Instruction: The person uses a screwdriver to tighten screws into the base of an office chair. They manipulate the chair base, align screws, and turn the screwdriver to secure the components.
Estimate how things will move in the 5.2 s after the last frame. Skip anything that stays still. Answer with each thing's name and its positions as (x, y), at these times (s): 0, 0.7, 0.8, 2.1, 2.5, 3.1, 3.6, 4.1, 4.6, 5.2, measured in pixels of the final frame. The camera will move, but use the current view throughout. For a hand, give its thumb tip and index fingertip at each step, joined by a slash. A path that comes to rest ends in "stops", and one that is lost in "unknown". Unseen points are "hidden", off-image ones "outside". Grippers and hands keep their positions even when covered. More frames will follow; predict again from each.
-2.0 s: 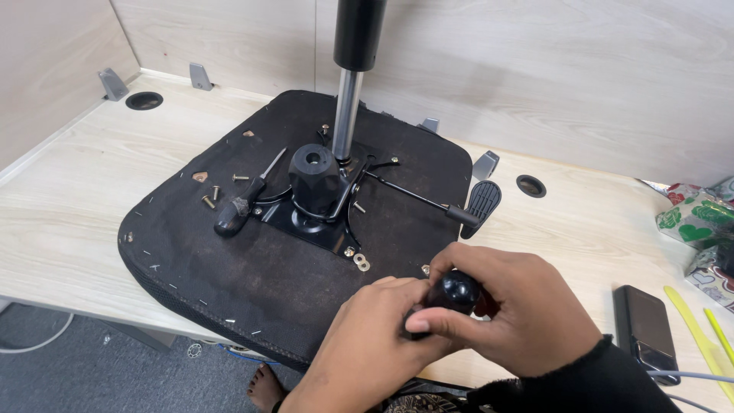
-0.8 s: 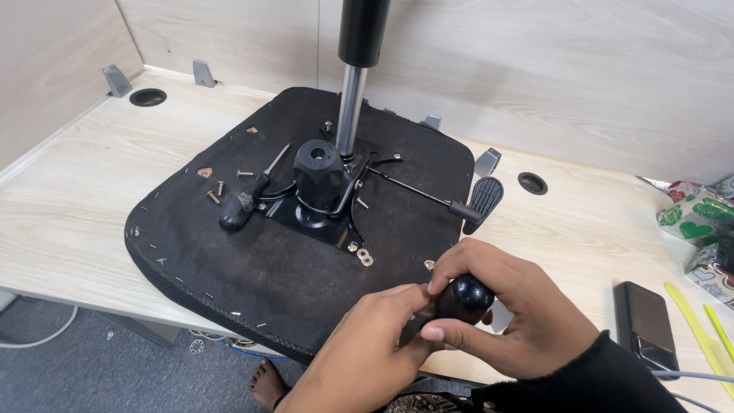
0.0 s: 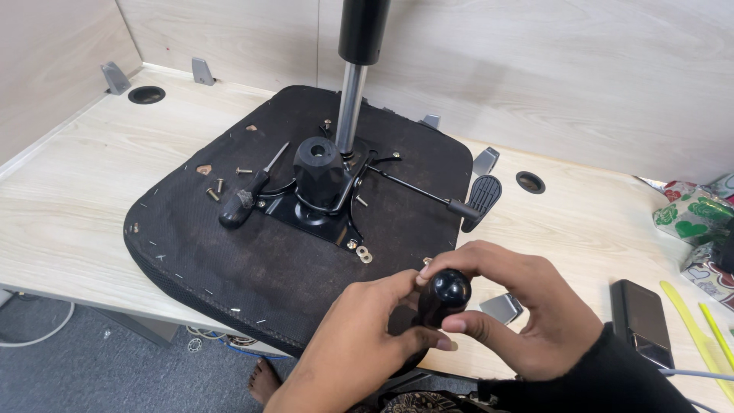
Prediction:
screwdriver with glossy black handle: (440, 299) (453, 302) (453, 306) (466, 287) (462, 292) (465, 287) (468, 286) (465, 281) (473, 283) (473, 281)
left hand: (442, 340)/(441, 300) (447, 341)/(448, 302) (449, 342)/(453, 299) (457, 330)/(436, 297) (454, 337)/(450, 309) (469, 324)/(436, 287) (463, 328)/(460, 306) (459, 325)/(448, 306) (455, 319)/(453, 310) (464, 323)/(457, 308)
right hand: (442, 322)/(429, 275) (442, 333)/(422, 263) (444, 337)/(420, 264) (448, 311)/(447, 258) (459, 310)/(453, 238) (450, 319)/(446, 254) (461, 306)/(452, 255) (450, 297)/(462, 244) (459, 298)/(463, 254) (461, 298)/(462, 249)

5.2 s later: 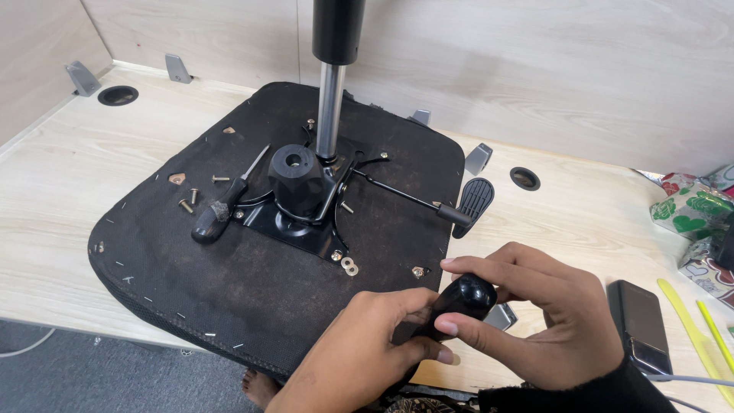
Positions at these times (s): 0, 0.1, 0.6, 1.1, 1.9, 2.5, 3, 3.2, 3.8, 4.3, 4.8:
screwdriver with glossy black handle: (460, 304) (459, 305) (453, 301) (457, 301) (455, 304) (453, 309) stops
left hand: (451, 350)/(444, 332) (453, 353)/(446, 331) (443, 339)/(438, 315) (444, 351)/(441, 317) (446, 348)/(451, 308) (442, 356)/(435, 322) (437, 346)/(432, 314) (448, 365)/(427, 315) (432, 350)/(441, 318) (433, 352)/(434, 324) (435, 358)/(442, 318)
right hand: (447, 324)/(448, 269) (446, 325)/(447, 270) (429, 329)/(438, 259) (445, 322)/(435, 261) (444, 327)/(436, 261) (444, 332)/(439, 276) (433, 334)/(432, 269) (438, 332)/(426, 280) (433, 347)/(426, 279) (431, 339)/(439, 283) (440, 330)/(434, 282)

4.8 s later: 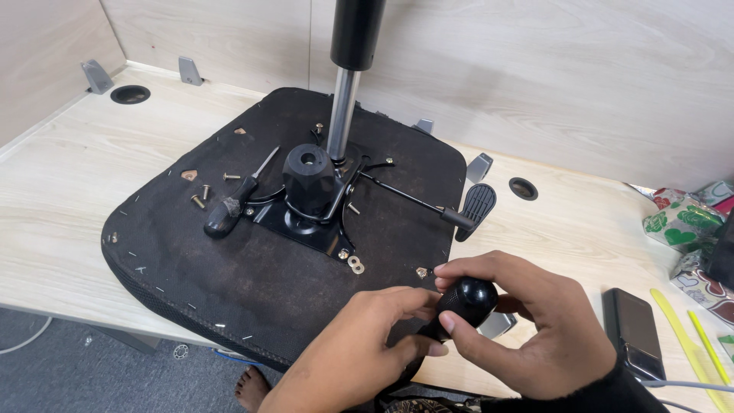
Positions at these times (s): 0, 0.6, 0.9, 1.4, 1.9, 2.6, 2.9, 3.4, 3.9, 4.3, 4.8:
left hand: (444, 349)/(451, 312) (446, 340)/(444, 308) (446, 350)/(448, 308) (443, 342)/(446, 319) (454, 352)/(435, 316) (458, 352)/(456, 322) (453, 350)/(470, 305) (460, 343)/(467, 322) (458, 354)/(451, 319) (463, 355)/(450, 308) (451, 336)/(454, 316)
right hand: (450, 322)/(444, 277) (437, 332)/(439, 264) (445, 329)/(442, 279) (440, 323)/(455, 265) (440, 325)/(444, 270) (446, 326)/(443, 264) (454, 334)/(452, 280) (451, 325)/(471, 284) (462, 329)/(468, 288) (453, 329)/(450, 274) (456, 312)/(468, 258)

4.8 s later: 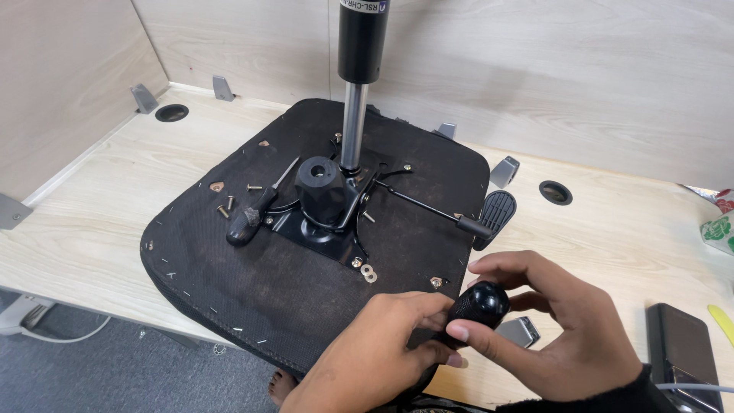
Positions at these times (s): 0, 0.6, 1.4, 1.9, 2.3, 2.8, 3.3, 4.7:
screwdriver with glossy black handle: (474, 311) (473, 314) (468, 312) (474, 309) (473, 316) (467, 319) stops
right hand: (459, 328)/(474, 272) (451, 329)/(463, 284) (455, 329)/(459, 279) (454, 326)/(460, 280) (451, 337)/(458, 279) (448, 343)/(448, 290) (446, 344)/(451, 280) (446, 347)/(453, 297)

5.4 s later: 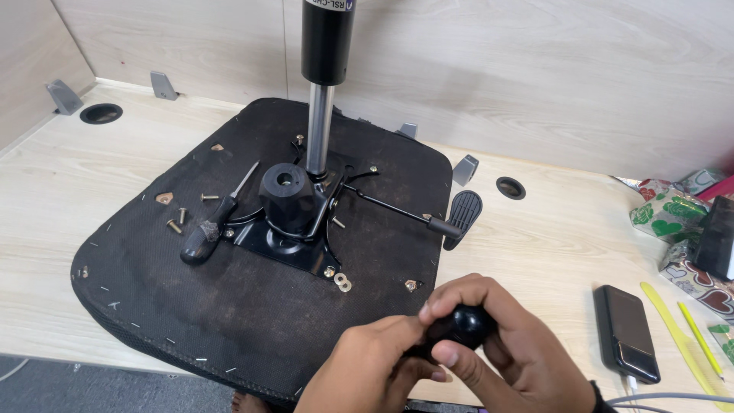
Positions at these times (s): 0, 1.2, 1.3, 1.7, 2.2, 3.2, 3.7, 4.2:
screwdriver with glossy black handle: (455, 332) (453, 336) (452, 334) (453, 330) (453, 339) (458, 357) (462, 365) (459, 373)
left hand: (427, 361)/(433, 341) (440, 374)/(436, 344) (437, 375)/(430, 342) (431, 364)/(448, 333) (421, 366)/(441, 335) (436, 369)/(446, 346) (437, 377)/(451, 355) (457, 385)/(470, 365)
right hand: (442, 344)/(434, 312) (450, 369)/(440, 296) (450, 367)/(439, 296) (451, 356)/(447, 302) (445, 363)/(440, 315) (440, 388)/(497, 372) (478, 358)/(491, 385) (514, 354)/(533, 398)

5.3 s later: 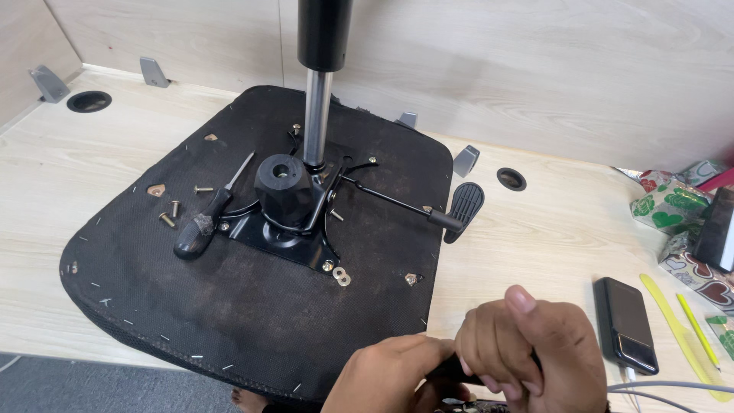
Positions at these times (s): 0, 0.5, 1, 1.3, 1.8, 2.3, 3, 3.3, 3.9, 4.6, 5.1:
screwdriver with glossy black handle: (461, 369) (447, 369) (441, 372) (439, 355) (447, 369) (451, 359) (454, 353) (443, 374) (450, 362) (466, 351) (450, 364)
left hand: (433, 381)/(456, 350) (433, 379)/(441, 362) (440, 393)/(439, 367) (434, 374)/(433, 356) (445, 386)/(448, 369) (452, 379)/(449, 343) (433, 371)/(448, 343) (429, 374)/(446, 355) (442, 370)/(447, 350) (439, 370)/(453, 345) (427, 379)/(450, 354)
right hand: (528, 284)/(539, 379) (473, 336)/(503, 397) (475, 335)/(517, 398) (461, 295)/(455, 359) (512, 313)/(541, 392) (499, 280)/(507, 361) (512, 266)/(478, 347) (508, 307)/(528, 403) (509, 291)/(488, 371) (522, 276)/(483, 348) (490, 314)/(527, 389)

